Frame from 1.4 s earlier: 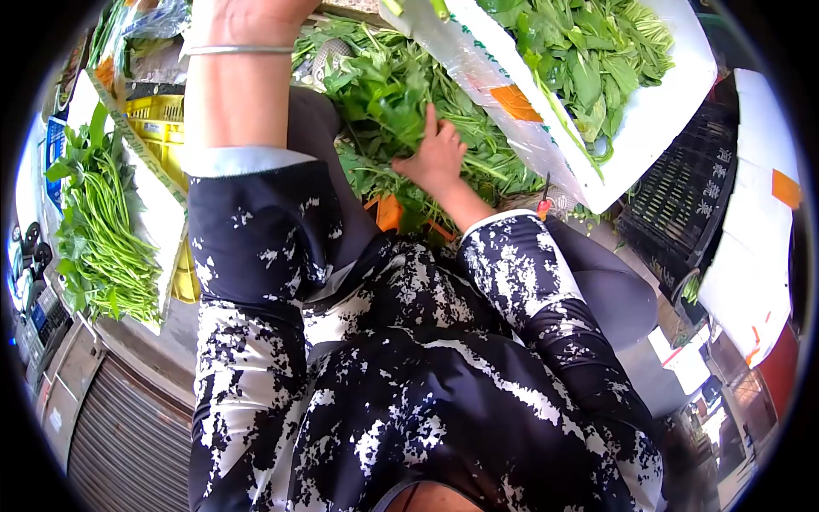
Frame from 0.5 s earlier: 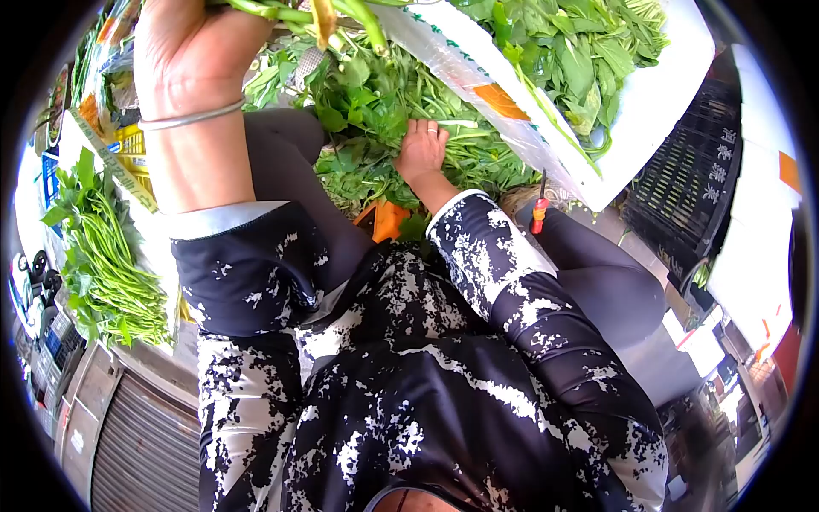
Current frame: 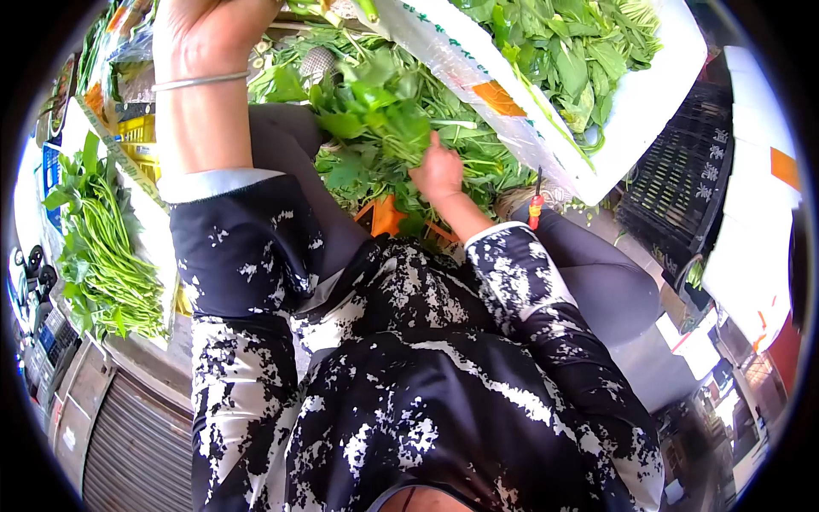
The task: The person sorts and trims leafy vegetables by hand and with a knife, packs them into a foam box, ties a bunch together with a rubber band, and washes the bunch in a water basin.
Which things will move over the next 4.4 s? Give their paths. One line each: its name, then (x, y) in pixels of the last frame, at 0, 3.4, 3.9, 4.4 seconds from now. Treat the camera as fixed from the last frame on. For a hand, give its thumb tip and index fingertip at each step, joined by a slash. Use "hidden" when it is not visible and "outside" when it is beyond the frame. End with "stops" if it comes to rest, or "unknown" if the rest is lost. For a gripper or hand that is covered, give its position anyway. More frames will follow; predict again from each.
large handful of leaf scraps: (381, 109) (396, 170) (472, 163) (650, 172)
right hand: (413, 172)/(431, 138) (426, 178)/(418, 168) unknown

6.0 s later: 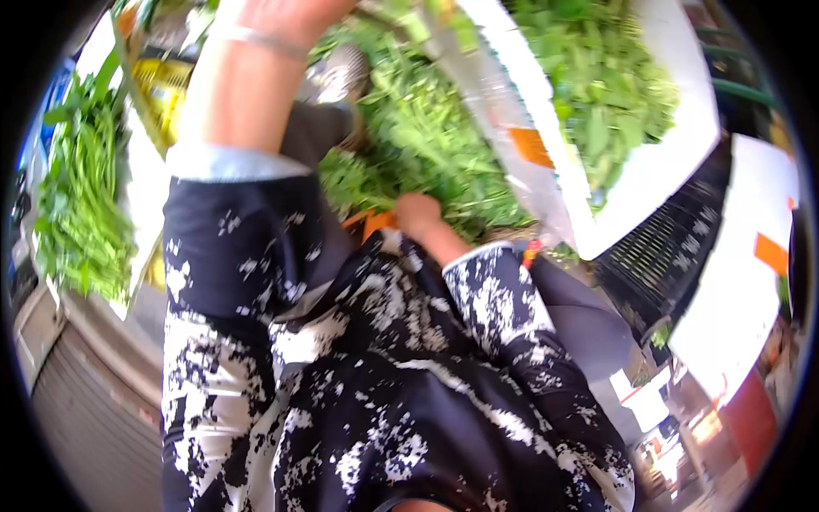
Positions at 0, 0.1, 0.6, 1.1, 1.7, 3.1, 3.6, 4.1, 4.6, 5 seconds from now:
bunch of long-stemmed water spinach: hidden outside outside outside (376, 93) (372, 123) (385, 105) (405, 67) (427, 88) (409, 61)
small knife with red-orange handle: (531, 252) (531, 252) (531, 252) (528, 232) (480, 239) hidden (456, 217) (458, 211) (464, 211) hidden

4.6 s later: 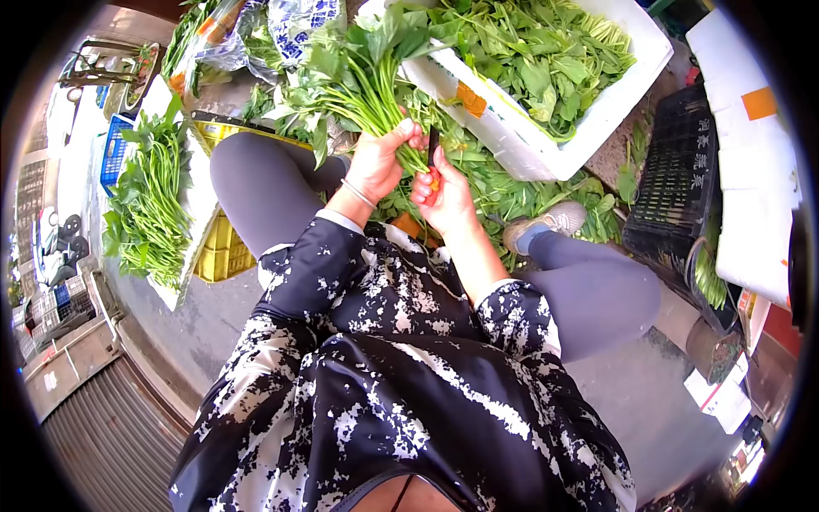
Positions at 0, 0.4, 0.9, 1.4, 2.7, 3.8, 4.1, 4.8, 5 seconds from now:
bunch of long-stemmed water spinach: (365, 87) (357, 78) (360, 91) (120, 110) (145, 194) hidden hidden hidden hidden
small knife with red-orange handle: (434, 173) hidden hidden hidden (543, 465) (591, 468) (580, 469) (665, 265) (670, 221)
white foam box of greens: (531, 70) (531, 70) (531, 70) (531, 70) (531, 70) (535, 57) (513, 63) (532, 47) (532, 47)
left hand: (410, 122)/(406, 111) (425, 140)/(426, 142) (419, 138)/(409, 127) (189, 112)/(189, 113) (154, 216)/(133, 228) (531, 132)/(526, 136) (425, 110)/(422, 108) (407, 127)/(422, 92) outside
right hand: (443, 148)/(424, 152) (436, 161)/(428, 164) (436, 171)/(429, 175) (443, 185)/(444, 202) outside unknown

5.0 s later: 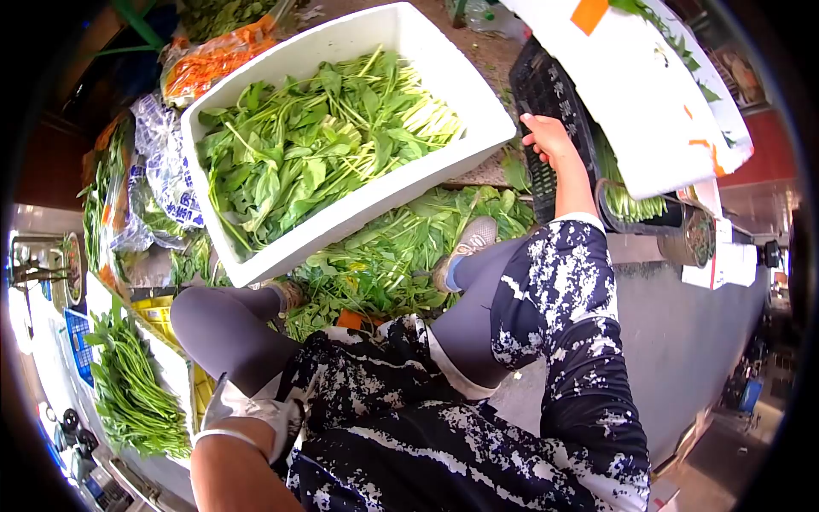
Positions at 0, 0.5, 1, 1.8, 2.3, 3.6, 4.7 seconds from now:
small knife with red-orange handle: (542, 210) (515, 128) (483, 282) stops
white foam box of greens: (339, 141) (339, 141) (327, 146) (320, 168) (321, 173) (312, 168) (317, 159)
left hand: outside outside outside outside outside (191, 182)/(185, 180) (219, 144)/(214, 139)
right hand: (522, 116)/(522, 124) (514, 129)/(517, 141) (397, 196)/(383, 161) (334, 257)/(350, 233) (327, 260)/(340, 232) (322, 262)/(336, 238) (347, 121)/(340, 100)

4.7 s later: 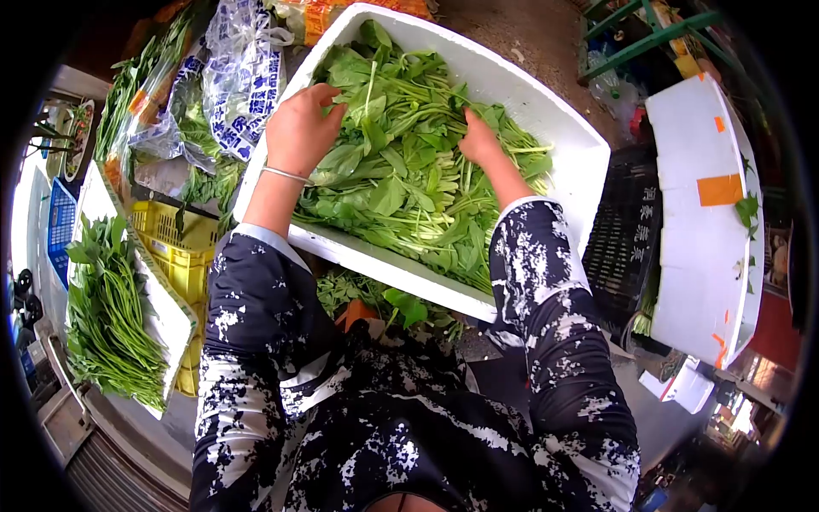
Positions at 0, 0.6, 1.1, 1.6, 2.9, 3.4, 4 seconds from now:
handful of thick-stemmed greens: (454, 115) (462, 127) (479, 116) (393, 82) (386, 106) stops
left hand: (341, 107)/(334, 95) (349, 105)/(339, 92) (349, 102)/(340, 91) (276, 79)/(255, 71) (373, 181)/(366, 141) stops
right hand: (462, 139)/(464, 112) (498, 141)/(508, 118) (536, 130)/(527, 133) (446, 127)/(439, 113) (502, 110)/(506, 118) (470, 171)/(489, 173) (515, 127)/(523, 124)

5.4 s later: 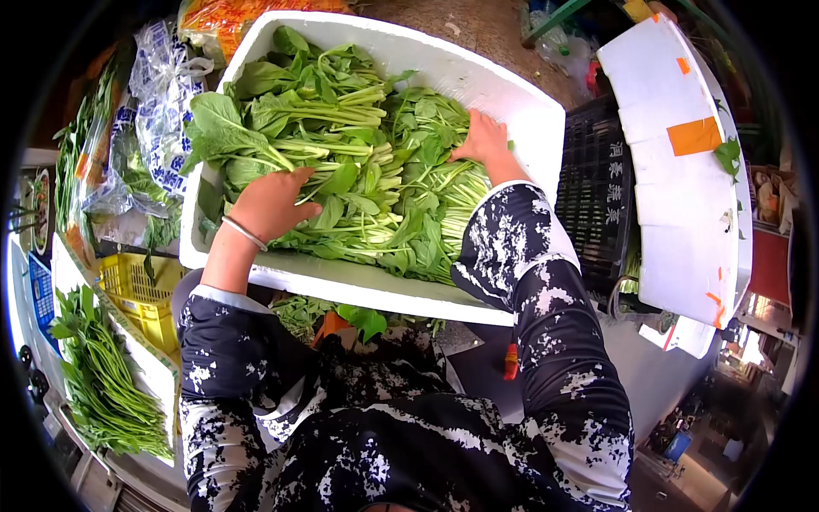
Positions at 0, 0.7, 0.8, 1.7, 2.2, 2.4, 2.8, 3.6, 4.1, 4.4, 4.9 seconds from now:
large handful of leafy greens: (433, 125) (427, 127) (425, 125) (503, 101) outside outside (270, 86) (268, 110) stops
bunch of thin pale-stemmed greens: (435, 224) (435, 224) (435, 224) (435, 224) (435, 224) (435, 224) (435, 224) (454, 210) (449, 232) (452, 224) (450, 207)
left hand: (315, 209)/(308, 171) (315, 207)/(311, 166) (314, 206)/(310, 166) (316, 212)/(310, 172) (318, 216)/(310, 176) (317, 218)/(310, 178) (317, 217)/(312, 177) (453, 275)/(440, 277) (434, 279)/(435, 266) (435, 270)/(434, 258) (462, 250)/(444, 258)
right hand: (453, 159)/(472, 113) (442, 161)/(461, 121) (445, 165)/(463, 122) (520, 151)/(553, 119) unknown

